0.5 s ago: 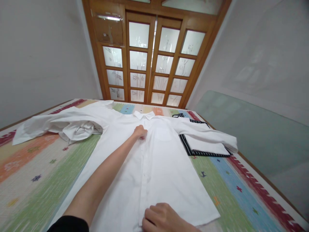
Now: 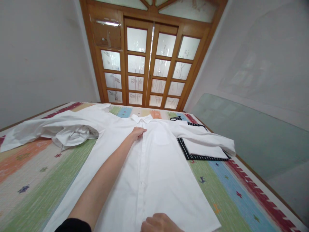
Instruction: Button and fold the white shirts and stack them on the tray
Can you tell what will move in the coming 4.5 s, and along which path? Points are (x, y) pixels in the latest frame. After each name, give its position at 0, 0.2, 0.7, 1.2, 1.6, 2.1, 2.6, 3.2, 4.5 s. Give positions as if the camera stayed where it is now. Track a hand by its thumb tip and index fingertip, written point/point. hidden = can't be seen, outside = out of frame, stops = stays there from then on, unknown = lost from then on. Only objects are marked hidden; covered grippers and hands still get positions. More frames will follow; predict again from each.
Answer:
white button-up shirt: (143, 160) (142, 159) (142, 156) (142, 154) (142, 153) (141, 153) (141, 154) (141, 151) (141, 151)
left hand: (148, 130)/(145, 132) (143, 132)/(144, 131) (141, 134)/(143, 135) (141, 133)/(143, 133) (141, 133)/(143, 133) (139, 133)/(140, 135) (141, 134)/(139, 130) (138, 122)/(141, 119) (142, 118)/(139, 118)

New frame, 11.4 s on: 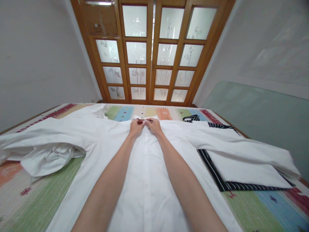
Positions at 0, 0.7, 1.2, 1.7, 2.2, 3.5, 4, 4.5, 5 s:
left hand: (146, 124)/(144, 123) (146, 123)/(143, 122) (146, 123)/(143, 122) (146, 124)/(143, 121) (146, 124)/(140, 122) (142, 122)/(140, 117) (142, 122)/(142, 123) (141, 124)/(142, 125) (139, 128)/(139, 126)
right hand: (146, 122)/(144, 121) (146, 121)/(144, 120) (145, 121)/(144, 120) (146, 121)/(144, 120) (146, 120)/(145, 121) (147, 125)/(146, 121) (149, 122)/(148, 123) (146, 123)/(147, 124) (149, 128)/(147, 125)

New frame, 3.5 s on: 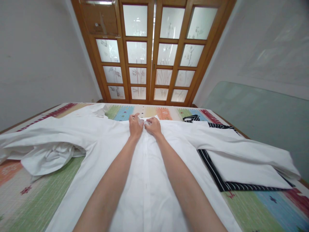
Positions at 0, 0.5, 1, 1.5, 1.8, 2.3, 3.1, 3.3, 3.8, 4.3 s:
white button-up shirt: (146, 165) (146, 165) (147, 165) (147, 167) (146, 168) (146, 168) (146, 168) (146, 168) (147, 171) (148, 172)
left hand: (142, 122)/(140, 117) (142, 122)/(142, 123) (141, 123)/(142, 125) (139, 128)/(139, 125) (132, 130)/(131, 125) (129, 127)/(128, 122) (129, 127)/(129, 125) (129, 127)/(130, 124) (142, 136)/(144, 138) (138, 138)/(144, 135)
right hand: (147, 124)/(146, 121) (149, 122)/(148, 123) (146, 123)/(147, 124) (149, 128)/(147, 125) (148, 133)/(152, 126) (143, 136)/(152, 127) (148, 134)/(152, 127) (147, 133)/(151, 127) (150, 133)/(150, 131) (142, 137)/(146, 137)

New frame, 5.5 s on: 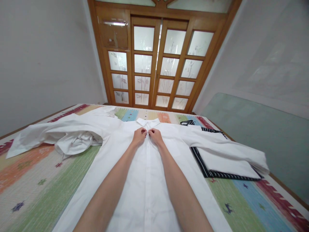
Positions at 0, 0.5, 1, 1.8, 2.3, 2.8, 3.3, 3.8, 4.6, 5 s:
left hand: (146, 133)/(147, 133) (146, 133)/(147, 133) (146, 132)/(147, 134) (146, 133)/(147, 133) (146, 133)/(147, 133) (143, 130)/(143, 128) (142, 128)/(143, 133) (145, 134)/(147, 133) stops

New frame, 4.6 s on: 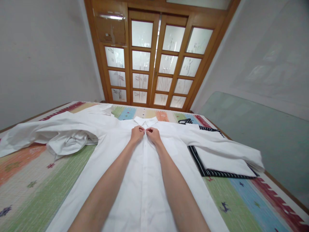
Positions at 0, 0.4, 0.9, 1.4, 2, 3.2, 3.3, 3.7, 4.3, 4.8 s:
left hand: (144, 132)/(145, 131) (146, 130)/(145, 133) (144, 132)/(144, 134) (143, 132)/(144, 133) (141, 133)/(143, 130) (137, 130)/(136, 125) (137, 130)/(137, 124) (140, 128)/(141, 125) (141, 127)/(142, 125) (141, 131)/(140, 126)
right hand: (147, 132)/(145, 132) (146, 132)/(144, 132) (146, 133)/(145, 133) (147, 132)/(145, 133) (145, 135)/(145, 131) (155, 130)/(156, 126) (156, 129)/(157, 125) (149, 130)/(147, 127) (145, 128)/(144, 125) (143, 130)/(143, 125)

